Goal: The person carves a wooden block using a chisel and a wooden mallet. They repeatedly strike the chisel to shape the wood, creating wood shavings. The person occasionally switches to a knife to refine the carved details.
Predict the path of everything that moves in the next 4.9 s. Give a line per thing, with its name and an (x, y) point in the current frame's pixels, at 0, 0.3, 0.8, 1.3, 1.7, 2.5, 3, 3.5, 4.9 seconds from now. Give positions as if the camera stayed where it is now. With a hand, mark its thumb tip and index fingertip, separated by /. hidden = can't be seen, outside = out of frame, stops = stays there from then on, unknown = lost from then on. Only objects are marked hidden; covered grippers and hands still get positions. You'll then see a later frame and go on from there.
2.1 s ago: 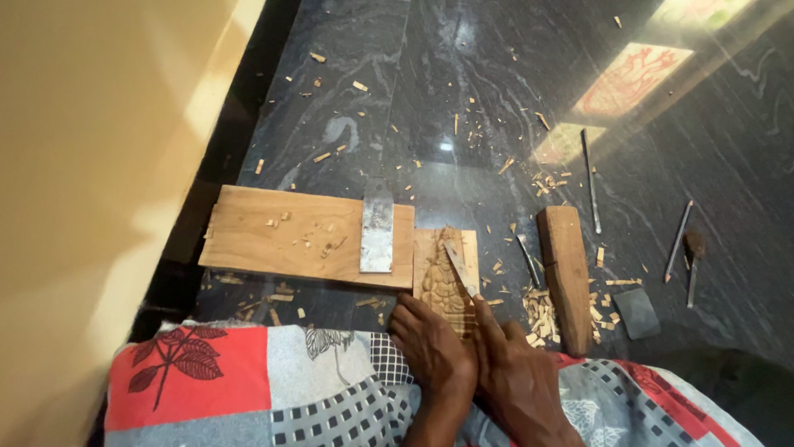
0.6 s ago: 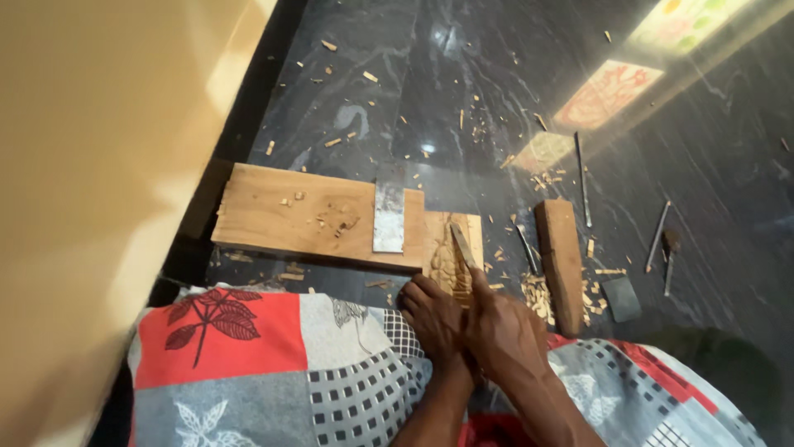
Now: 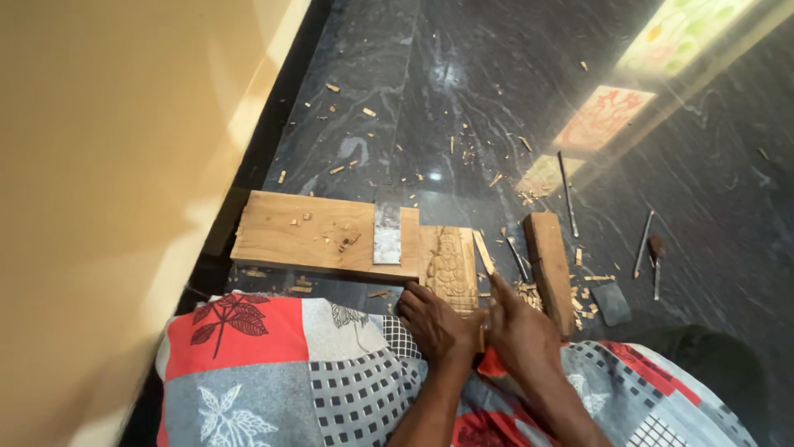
carved wooden block: (449, 281) (447, 283) (447, 280) (447, 281) (446, 280) (448, 284) (449, 284) (450, 285) (481, 261)
wooden-handled carving chisel: (495, 279) (480, 281) (480, 279) (480, 275) (485, 269) (497, 276) (491, 277) (486, 271) (578, 278)
left hand: (479, 312)/(409, 289) (481, 310)/(402, 289) (485, 309)/(409, 291) (483, 312)/(411, 292) (480, 312)/(417, 293) (480, 317)/(415, 295) (480, 320)/(411, 293) (483, 317)/(416, 295) (504, 311)/(448, 242)
right hand: (490, 302)/(491, 274) (488, 302)/(485, 280) (492, 300)/(483, 278) (494, 294)/(484, 275) (501, 286)/(489, 268) (516, 298)/(503, 280) (508, 297)/(496, 274) (503, 287)/(489, 268) (570, 283)/(561, 271)

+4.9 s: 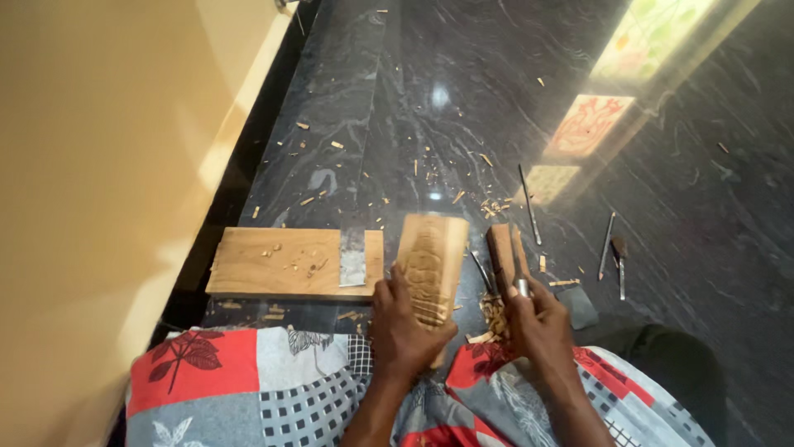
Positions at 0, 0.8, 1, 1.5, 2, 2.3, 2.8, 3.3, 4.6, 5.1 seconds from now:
carved wooden block: (428, 279) (416, 303) (416, 301) (417, 301) (410, 308) (417, 307) (421, 308) (424, 311) (416, 304) (423, 305)
wooden-handled carving chisel: (522, 287) (510, 288) (496, 291) (460, 294) (478, 286) (441, 293) (430, 293) (432, 296) (420, 292) (425, 290)
left hand: (451, 324)/(397, 264) (448, 333)/(392, 288) (448, 339)/(383, 294) (456, 332)/(391, 292) (432, 373)/(450, 325) (452, 373)/(459, 330) (467, 357)/(465, 316) (463, 338)/(454, 311) (467, 343)/(457, 302) (441, 334)/(452, 299)
right hand: (513, 292)/(509, 281) (506, 294)/(501, 286) (490, 298)/(495, 280) (462, 314)/(464, 288) (483, 313)/(485, 283) (452, 332)/(446, 294) (442, 334)/(437, 290) (441, 334)/(438, 296) (416, 316)/(424, 287) (422, 311)/(429, 291)

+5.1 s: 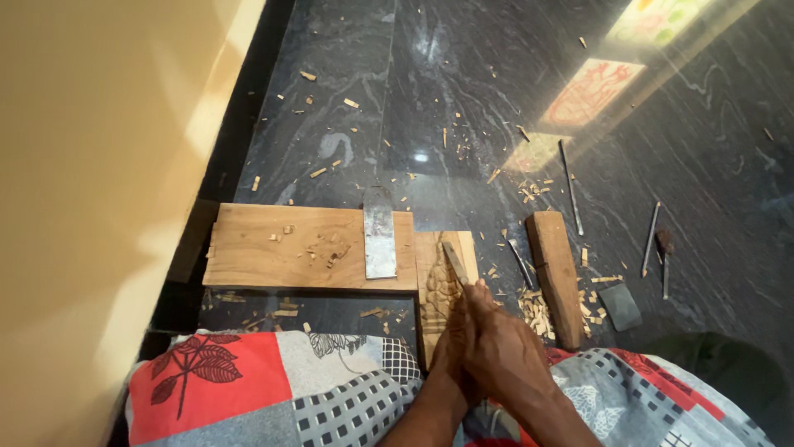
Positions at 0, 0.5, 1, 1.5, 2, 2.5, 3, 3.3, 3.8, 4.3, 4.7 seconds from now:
wooden-handled carving chisel: (466, 284) (458, 284) (471, 283) (476, 287) (485, 275) (467, 286) (463, 279) (459, 274) (457, 275) (570, 318) (571, 308)
left hand: (465, 325)/(482, 289) (496, 336)/(488, 294) (496, 347)/(493, 303) (496, 360)/(495, 306) (498, 356)/(491, 302) (501, 350)/(502, 305) (504, 339)/(492, 303) (506, 329)/(496, 292) (482, 320)/(482, 287) (508, 355)/(494, 288) (493, 300)/(447, 241)
right hand: (466, 310)/(469, 285) (459, 316)/(464, 285) (477, 311)/(472, 284) (487, 315)/(480, 284) (507, 296)/(491, 276) (482, 316)/(474, 284) (471, 307)/(469, 284) (465, 302)/(467, 288) (454, 308)/(463, 274) (562, 325)/(571, 297) (568, 320)/(564, 292)

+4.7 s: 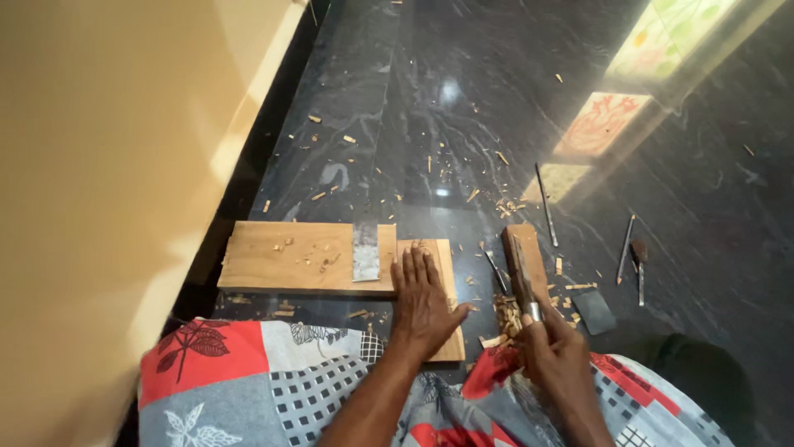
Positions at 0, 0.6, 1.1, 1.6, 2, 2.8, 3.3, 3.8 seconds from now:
carved wooden block: (431, 297) (428, 298) (427, 297) (453, 306) (467, 302) (449, 284) (438, 295) (438, 295)
wooden-handled carving chisel: (533, 310) (535, 311) (533, 312) (543, 307) (574, 302) (604, 302) (574, 317) (595, 343)
left hand: (467, 306)/(425, 254) (466, 306)/(438, 249) (468, 297)/(425, 248) (466, 336)/(475, 261) (484, 338)/(506, 264) (446, 289)/(463, 251) (494, 336)/(522, 288) (571, 329)/(581, 326)
right hand: (528, 321)/(529, 297) (531, 320)/(534, 295) (529, 321)/(529, 299) (539, 318)/(540, 294) (569, 311)/(570, 290) (602, 308)/(601, 287) (569, 332)/(560, 302) (662, 369)/(602, 336)

